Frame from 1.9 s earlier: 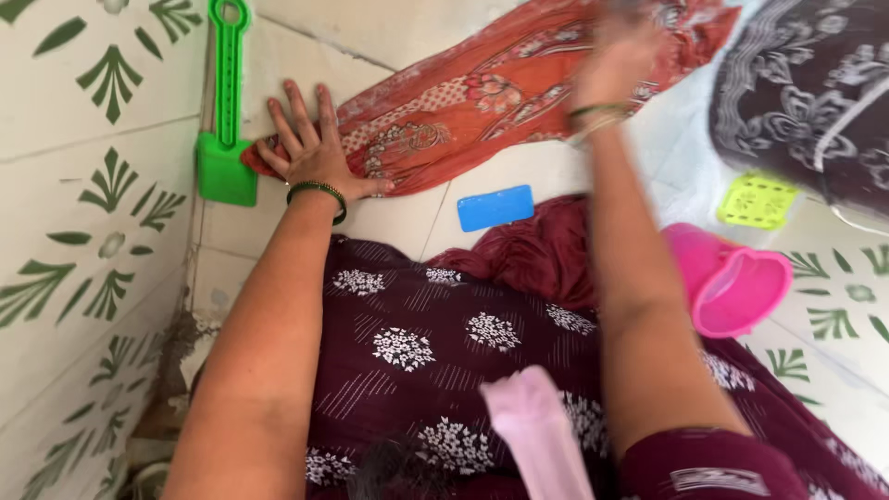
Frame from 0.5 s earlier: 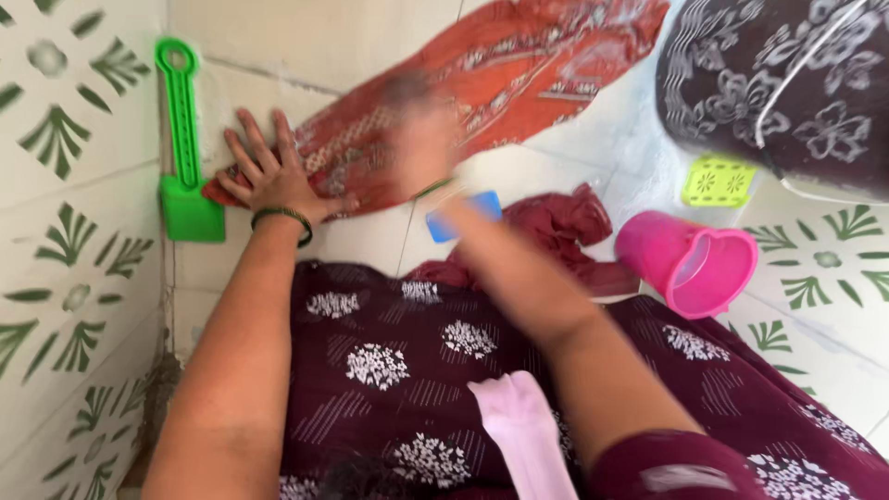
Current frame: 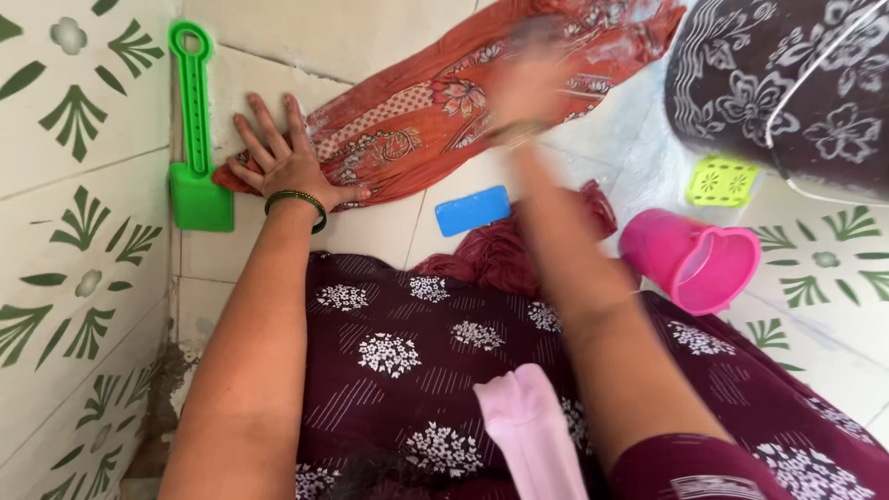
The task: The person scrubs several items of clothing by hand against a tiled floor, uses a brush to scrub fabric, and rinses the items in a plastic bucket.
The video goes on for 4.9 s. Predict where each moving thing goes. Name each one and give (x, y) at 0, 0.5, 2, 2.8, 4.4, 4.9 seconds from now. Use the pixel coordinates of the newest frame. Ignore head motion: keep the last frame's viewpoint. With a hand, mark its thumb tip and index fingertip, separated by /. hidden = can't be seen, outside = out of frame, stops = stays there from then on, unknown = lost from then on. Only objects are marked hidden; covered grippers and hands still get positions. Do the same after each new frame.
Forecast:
orange patterned cloth: (451, 104) (456, 111) (429, 113) (413, 93) hidden hidden
dark oval scrub brush: (535, 44) hidden (590, 162) stops
left hand: (365, 195)/(284, 96) (369, 206)/(281, 108) (435, 90)/(407, 58) (416, 74)/(399, 72) unknown

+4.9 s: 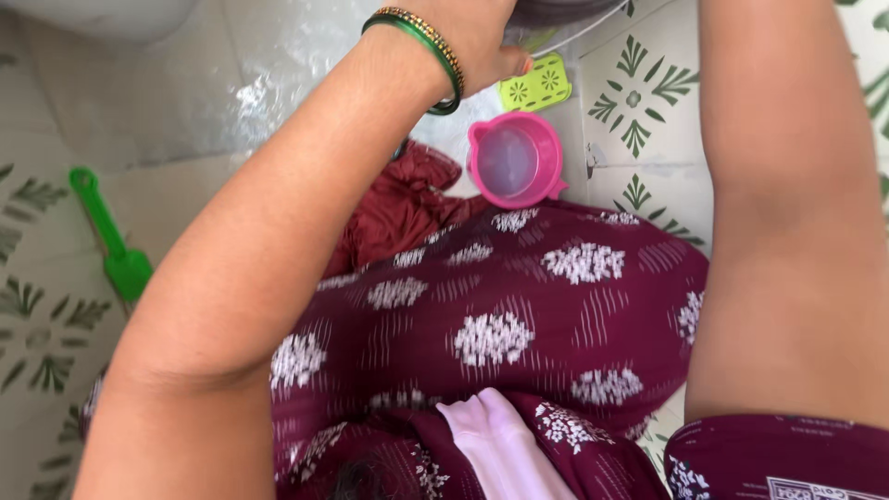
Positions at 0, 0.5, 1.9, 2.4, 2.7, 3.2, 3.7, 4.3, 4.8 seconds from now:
dark floral-patterned bucket: (563, 14) outside outside outside stops
left hand: (526, 70)/(502, 17) (531, 68)/outside (486, 39)/outside outside outside outside outside outside outside

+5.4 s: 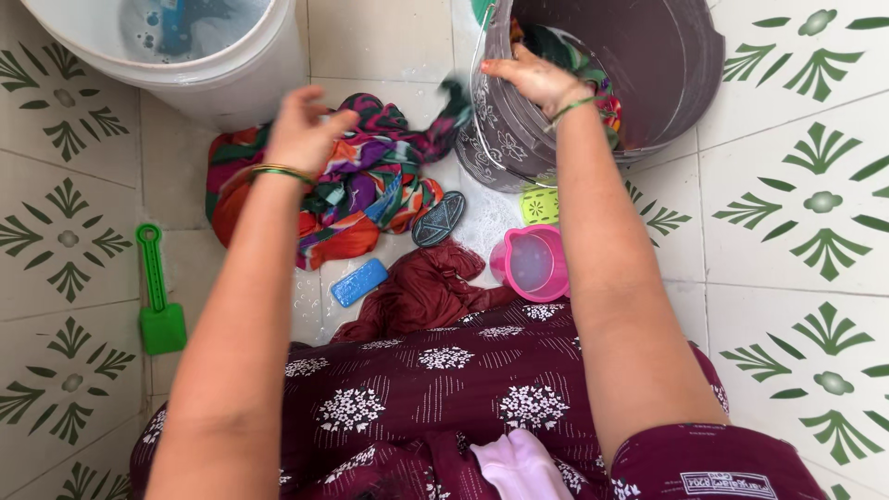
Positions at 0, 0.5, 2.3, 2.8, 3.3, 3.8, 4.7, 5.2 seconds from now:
pink plastic mug: (532, 262) (532, 262) (532, 262) (532, 262) (532, 262) (532, 262) (472, 263) (507, 223)
dark floral-patterned bucket: (590, 76) (597, 76) (585, 127) stops
olive green floral cloth: (595, 152) (595, 152) (348, 102) (301, 191) (338, 179) (356, 101) (353, 215) (315, 239)
left hand: (352, 119)/(315, 91) (353, 156)/(282, 187) (267, 95)/(260, 75) (278, 132)/(272, 130) (315, 223)/(295, 199) (230, 136)/(222, 117) (395, 232)/(391, 229) (334, 251)/(320, 244)
right hand: (483, 65)/(500, 30) (474, 66)/(521, 30) (415, 33)/(420, 34) (327, 197)/(306, 158) (334, 117)/(317, 107) (501, 1)/outside (463, 268)/(465, 270) (485, 260)/(493, 257)

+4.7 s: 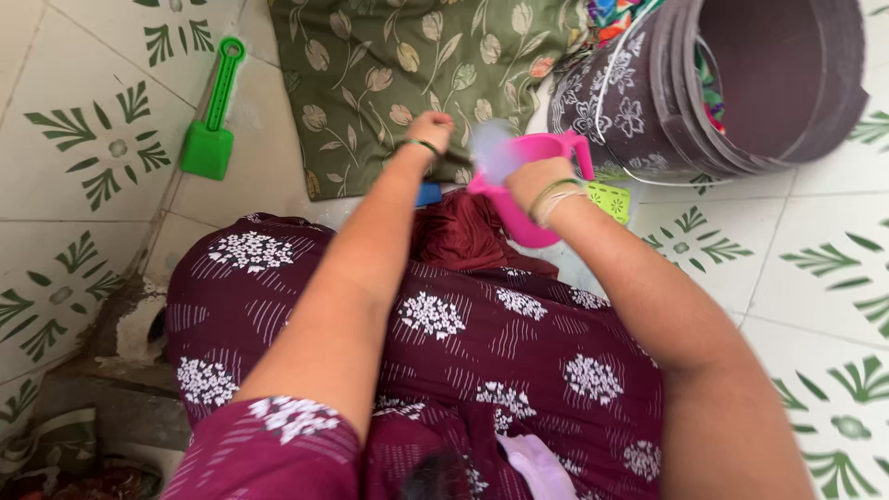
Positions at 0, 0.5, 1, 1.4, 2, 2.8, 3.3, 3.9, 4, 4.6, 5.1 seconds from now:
blue soap bar: (428, 194) (428, 194) (428, 194) (324, 46) outside outside outside outside outside outside outside
pink plastic mug: (528, 183) (555, 153) (573, 175) stops
olive green floral cloth: (417, 83) (368, 93) (388, 111) (383, 98) (382, 58) (364, 63) (374, 60) (377, 67) (371, 77) (396, 76) (388, 78)
left hand: (455, 120)/(449, 116) (387, 114)/(372, 100) (307, 125)/(269, 69) (291, 127)/(236, 46) (280, 145)/(240, 53) (281, 145)/(237, 55) (280, 145)/(238, 54) (284, 150)/(243, 61) (283, 153)/(241, 67) (309, 75)/(267, 6) (285, 111)/(275, 101)
right hand: (523, 185)/(519, 188) (541, 186)/(548, 185) (407, 179)/(405, 170) (376, 165)/(362, 151) (338, 100)/(318, 77) (411, 32)/(417, 13) (447, 17)/outside (428, 22)/outside (375, 40)/(380, 16) (459, 60)/(461, 24) (352, 90)/(334, 66)

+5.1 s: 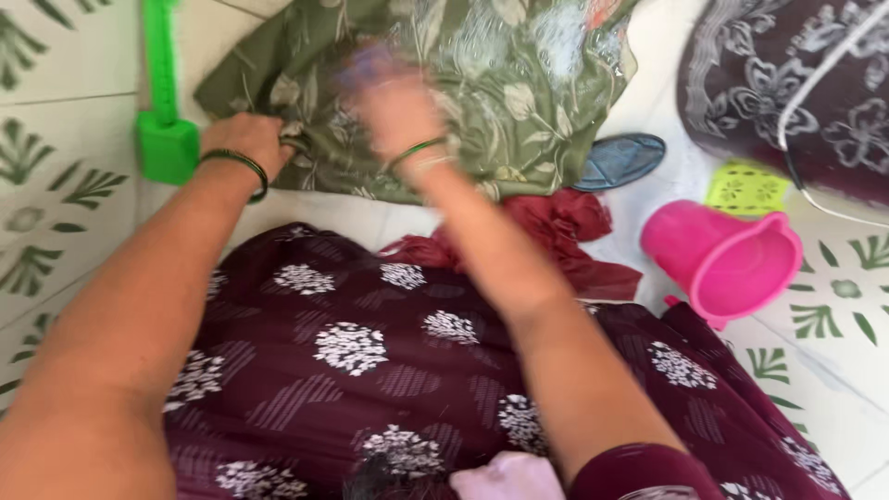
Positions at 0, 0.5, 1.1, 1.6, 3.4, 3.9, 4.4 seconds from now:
blue soap bar: (367, 67) (276, 82) (237, 56) (403, 20) (419, 21) (539, 37) (663, 160)
olive green floral cloth: (438, 97) (412, 113) (401, 103) (390, 117) (394, 104) (399, 106) (551, 125)
left hand: (292, 151)/(279, 132) (274, 146)/(265, 137) (272, 159)/(259, 136) (281, 168)/(258, 140) (307, 156)/(256, 125) (309, 152)/(236, 106) (416, 142)/(429, 104)
right hand: (386, 118)/(362, 83) (288, 113)/(263, 86) (272, 85)/(256, 66) (395, 58)/(411, 47) (401, 73)/(406, 61) (517, 86)/(514, 18) (688, 76)/(709, 59)

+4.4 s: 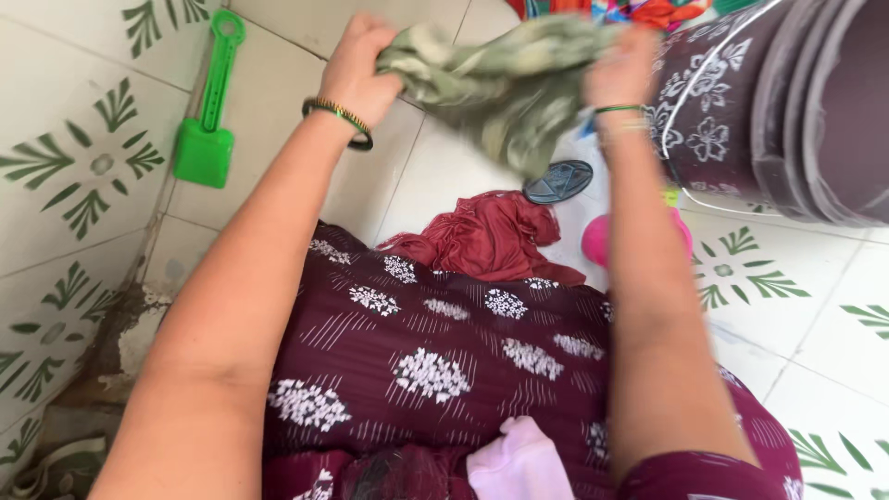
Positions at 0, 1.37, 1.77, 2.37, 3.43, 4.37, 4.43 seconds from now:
blue soap bar: (589, 125) (308, 97) (485, 41) (420, 40) hidden (374, 92) (456, 80)
olive green floral cloth: (500, 83) (457, 97) (434, 92) (444, 97) (436, 100) (447, 98) (436, 101)
left hand: (394, 81)/(405, 51) (323, 142)/(255, 62) (321, 142)/(250, 68) (316, 141)/(254, 67) (311, 125)/(243, 46) (299, 135)/(242, 56) (303, 135)/(243, 58)
right hand: (601, 58)/(613, 43) (330, 124)/(312, 100) (462, 69)/(473, 48) (410, 64)/(418, 44) (528, 65)/(536, 55) (375, 121)/(371, 98) (449, 114)/(448, 96)

